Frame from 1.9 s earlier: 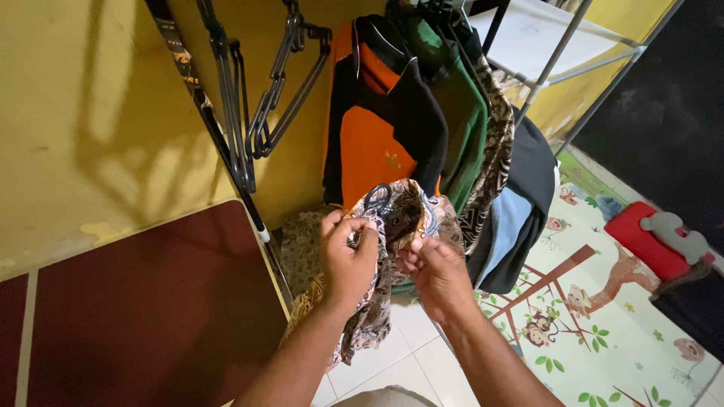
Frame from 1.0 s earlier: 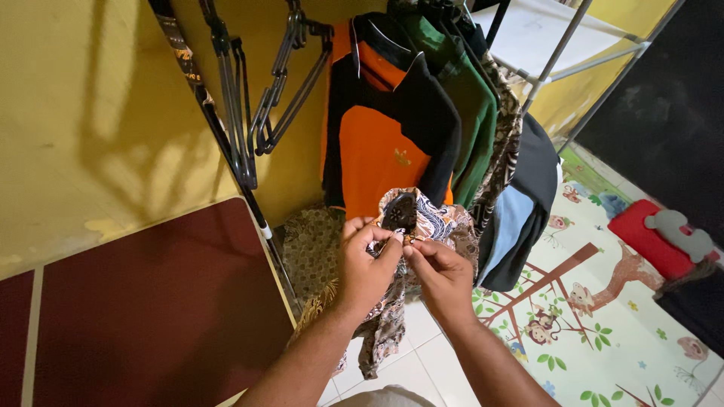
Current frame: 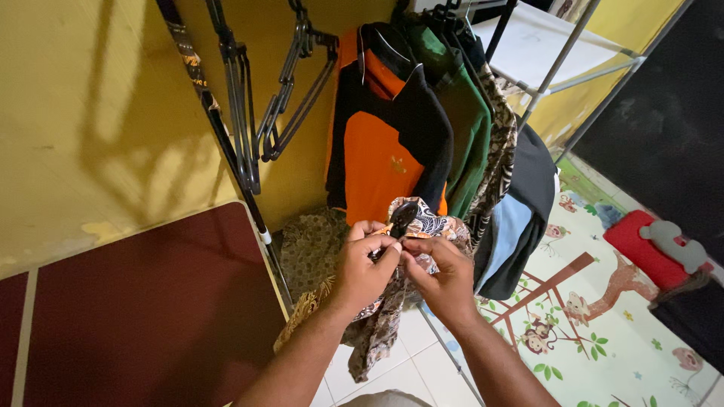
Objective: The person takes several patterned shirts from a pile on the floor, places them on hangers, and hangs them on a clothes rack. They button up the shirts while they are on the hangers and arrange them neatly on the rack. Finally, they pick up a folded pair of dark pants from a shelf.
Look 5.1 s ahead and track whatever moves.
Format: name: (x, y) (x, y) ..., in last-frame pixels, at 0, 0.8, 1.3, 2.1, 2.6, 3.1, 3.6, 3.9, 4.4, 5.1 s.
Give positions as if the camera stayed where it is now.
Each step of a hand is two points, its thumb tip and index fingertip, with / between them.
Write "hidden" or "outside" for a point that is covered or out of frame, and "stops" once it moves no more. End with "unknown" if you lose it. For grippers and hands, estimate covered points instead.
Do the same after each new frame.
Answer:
brown batik shirt: (387, 292) (389, 287) (381, 290) (378, 308) (396, 299) (401, 298) (397, 289) (390, 283) (402, 285) (388, 285)
black plastic hanger: (397, 223) (391, 225) (387, 229) (399, 237) (422, 229) (428, 228) (395, 215) (387, 209) (381, 209) (398, 218)
left hand: (397, 248)/(395, 245) (387, 250)/(385, 246) (375, 257)/(372, 252) (392, 272)/(389, 258) (368, 251)/(367, 242) (389, 258)/(376, 234) (359, 232)/(349, 225) (352, 225)/(343, 217) (348, 222)/(340, 215) (364, 220)/(356, 207)
right hand: (407, 256)/(410, 244) (434, 253)/(432, 246) (429, 253)/(428, 237) (422, 229)/(417, 237) (443, 215)/(439, 219) (451, 216)/(444, 220) (470, 245)/(466, 230) (483, 245)/(479, 233) (506, 250)/(505, 253) (461, 270)/(460, 276)

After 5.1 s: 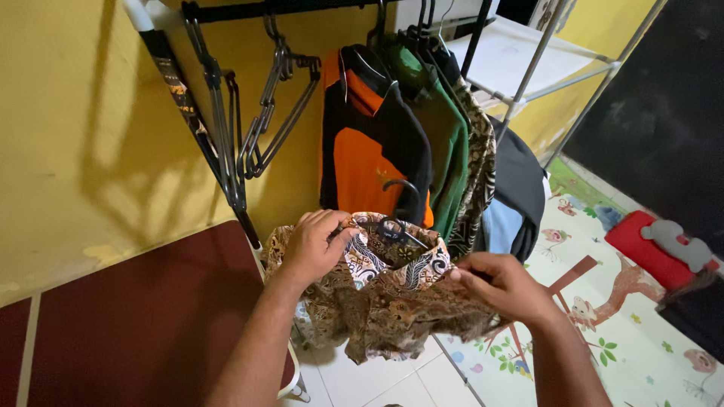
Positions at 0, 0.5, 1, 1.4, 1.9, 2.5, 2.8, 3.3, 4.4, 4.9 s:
brown batik shirt: (385, 294) (399, 284) (373, 195) (374, 183) (370, 177) (375, 182) (373, 181) (363, 161) (357, 179) (381, 210)
black plastic hanger: (391, 228) (396, 179) (380, 85) (375, 56) (365, 55) (361, 56) (360, 54) (351, 46) hidden hidden
left hand: (357, 232)/(349, 220) (348, 199)/(337, 176) (369, 241)/(364, 221) (357, 256)/(344, 247) (345, 268)/(333, 245) (354, 268)/(333, 242) (355, 271)/(339, 243) (389, 260)/(368, 226) (386, 292)/(385, 293) (375, 314)/(367, 316)
right hand: (455, 275)/(455, 281) (450, 239)/(453, 246) (405, 147)/(417, 150) (390, 114)/(405, 122) (389, 110)/(400, 114) (399, 132)/(415, 124) (405, 151)/(424, 138) (403, 225)/(414, 217) (402, 292)/(421, 300) (396, 326)/(404, 325)

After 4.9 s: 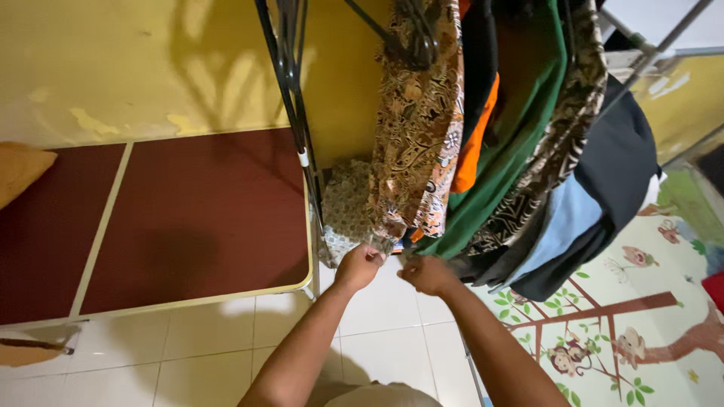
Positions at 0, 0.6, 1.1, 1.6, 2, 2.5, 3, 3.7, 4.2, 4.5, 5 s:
white and gray spotted shirt: (348, 215) (348, 215) (348, 215) (335, 241) (334, 261) (333, 284) (342, 315) (348, 267) (318, 212) (281, 191) (322, 198)
left hand: (383, 257)/(376, 257) (367, 257)/(362, 255) (360, 252)/(345, 250) (347, 240)/(332, 239) (378, 281)/(374, 280) (356, 258)/(348, 261) (360, 266)/(368, 264) (366, 244)/(373, 240) (377, 243)/(360, 215) (359, 204)/(357, 195) (357, 157)/(352, 153)
right hand: (398, 275)/(407, 278) (369, 280)/(376, 274) (370, 272)/(375, 266) (374, 274)/(379, 267) (387, 270)/(403, 247) (365, 308)/(362, 301) (393, 305)/(391, 296) (389, 250)/(391, 251) (382, 225)/(382, 215) (390, 196)/(390, 185) (434, 176)/(442, 165)

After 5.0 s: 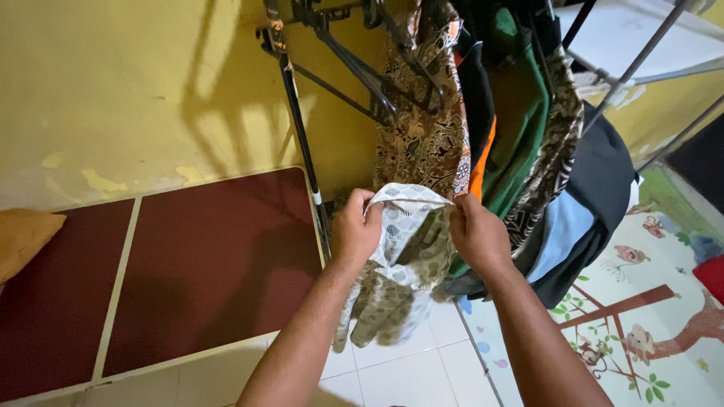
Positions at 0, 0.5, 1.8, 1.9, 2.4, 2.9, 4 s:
white and gray spotted shirt: (398, 266) (418, 265) (370, 256) (367, 256) (369, 270) (364, 271) (364, 276)
black plastic hanger: (405, 57) (405, 57) (375, 41) (381, 37) (386, 39) (375, 37) (430, 159)
left hand: (380, 201)/(374, 196) (394, 208)/(392, 203) (378, 204)/(373, 200) (374, 207)/(372, 196) (373, 208)/(374, 199) (371, 210)/(365, 209) (378, 197)/(375, 192)
right hand: (453, 211)/(458, 200) (446, 195)/(452, 187) (386, 104)/(398, 97) (377, 106)/(389, 101) (420, 91)/(440, 87) (404, 101)/(418, 102) (491, 239)/(507, 241)

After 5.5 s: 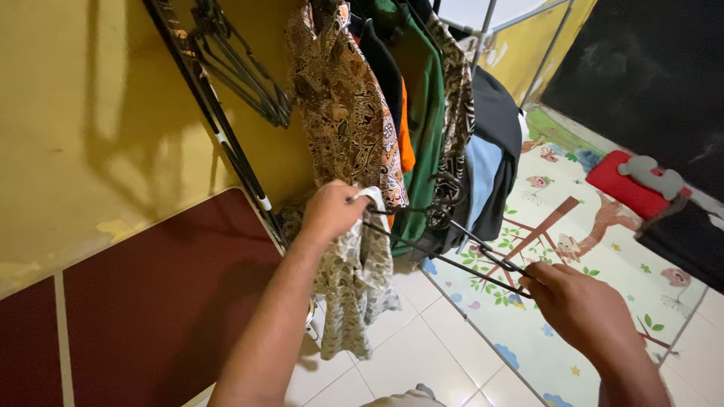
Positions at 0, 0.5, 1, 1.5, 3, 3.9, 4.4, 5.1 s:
white and gray spotted shirt: (356, 277) (379, 271) (379, 270) (385, 258) (385, 266) (379, 255) (402, 223) (405, 231)
black plastic hanger: (443, 235) (425, 225) (431, 196) (412, 192) (409, 211) (398, 197) (386, 177) (373, 171)
left hand: (365, 201)/(359, 197) (391, 193)/(391, 185) (374, 177)/(383, 192) (367, 178)/(373, 182) (387, 204)/(376, 193) (372, 188)/(370, 171) (371, 171)/(366, 164) (355, 168)/(356, 161)
right hand: (528, 283)/(532, 283) (516, 251)/(520, 245) (423, 261)/(427, 245) (465, 222)/(458, 221) (502, 205)/(484, 199) (498, 211)/(479, 192) (441, 229)/(449, 219) (447, 220)/(447, 218)

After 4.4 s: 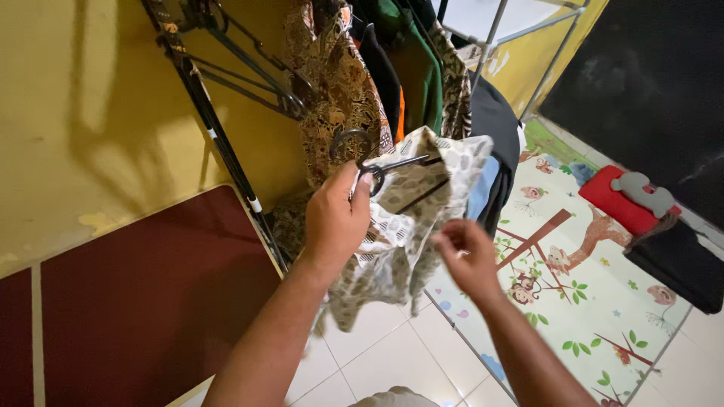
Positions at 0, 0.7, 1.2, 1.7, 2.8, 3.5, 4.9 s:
white and gray spotted shirt: (396, 232) (398, 238) (377, 223) (370, 221) (369, 233) (411, 249) (412, 252)
black plastic hanger: (382, 183) (369, 176) (340, 171) (325, 166) (345, 177) (416, 177) (427, 188)
left hand: (367, 176)/(362, 169) (351, 171)/(353, 165) (336, 171)/(334, 162) (314, 164)/(310, 154) (342, 170)/(342, 158) (344, 198)/(345, 194) (374, 203)/(367, 205)
right hand: (434, 238)/(443, 228) (441, 229)/(440, 227) (414, 266)/(413, 266) (444, 250)/(448, 251) (453, 215)/(460, 198) (457, 185)/(468, 179) (461, 194)/(473, 177)

